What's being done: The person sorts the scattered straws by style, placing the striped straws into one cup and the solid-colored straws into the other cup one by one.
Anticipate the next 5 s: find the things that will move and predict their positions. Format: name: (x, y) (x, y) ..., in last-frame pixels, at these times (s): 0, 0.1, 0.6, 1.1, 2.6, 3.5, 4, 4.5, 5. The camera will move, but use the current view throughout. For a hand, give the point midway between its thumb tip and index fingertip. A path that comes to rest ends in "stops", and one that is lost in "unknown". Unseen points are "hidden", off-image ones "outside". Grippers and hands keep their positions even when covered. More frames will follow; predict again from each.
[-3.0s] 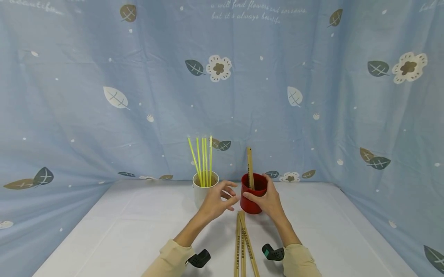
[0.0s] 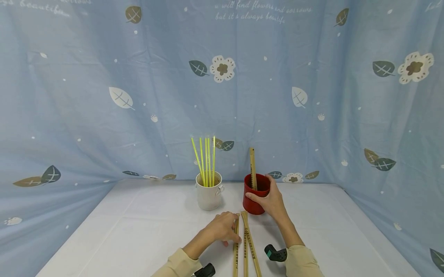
flat bamboo stick with black lettering: (236, 249) (236, 249) (234, 248) (232, 247) (228, 237) (229, 229) (229, 221) (231, 214) (232, 208)
left hand: (239, 232) (238, 236) (235, 240) (234, 241) (235, 222) (233, 203) (230, 195) (231, 190) (230, 185)

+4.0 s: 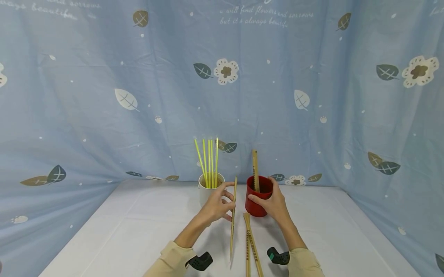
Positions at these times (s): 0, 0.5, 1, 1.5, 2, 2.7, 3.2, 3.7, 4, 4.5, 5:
flat bamboo stick with black lettering: (233, 221) (235, 214) (236, 208) (241, 197) (246, 180) (252, 161) (252, 156) (255, 159) (256, 165) (259, 170) (261, 174)
left hand: (234, 196) (234, 191) (233, 186) (240, 181) (246, 168) (251, 152) (251, 148) (254, 151) (257, 157) (259, 164) (261, 170)

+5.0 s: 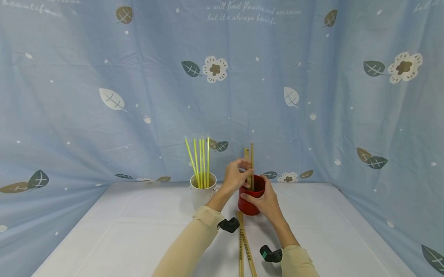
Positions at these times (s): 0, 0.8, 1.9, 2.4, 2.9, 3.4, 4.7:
left hand: (253, 168) (253, 169) (247, 174) (245, 189) (246, 207) (244, 232) (244, 241)

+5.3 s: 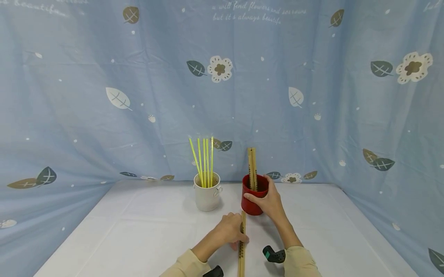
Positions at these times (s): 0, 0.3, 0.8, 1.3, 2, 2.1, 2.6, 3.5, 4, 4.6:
flat bamboo stick with black lettering: (242, 249) (240, 248) (239, 247) (239, 246) (236, 241) (235, 240) (234, 235) (235, 230) (235, 222) (236, 211)
left hand: (243, 240) (242, 239) (242, 238) (241, 237) (239, 230) (238, 227) (237, 218) (239, 209) (239, 203) (240, 196)

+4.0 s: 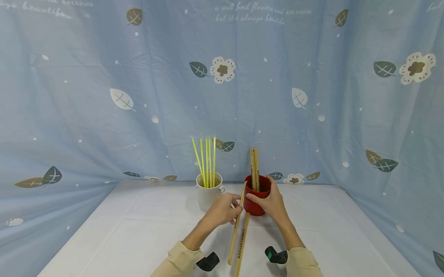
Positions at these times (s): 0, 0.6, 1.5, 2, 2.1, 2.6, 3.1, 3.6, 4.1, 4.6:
flat bamboo stick with black lettering: (237, 222) (238, 212) (248, 190) (249, 178) (250, 176) (252, 166) (252, 156) (253, 162) (255, 168) (256, 170)
left hand: (241, 204) (242, 196) (249, 181) (250, 169) (249, 167) (251, 159) (251, 151) (251, 158) (253, 164) (255, 168)

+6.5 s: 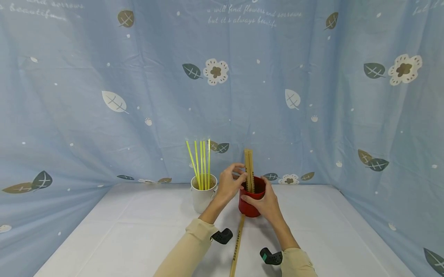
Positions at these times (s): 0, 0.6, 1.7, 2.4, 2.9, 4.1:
left hand: (245, 171) (243, 171) (242, 178) (242, 182) (240, 186) (236, 197)

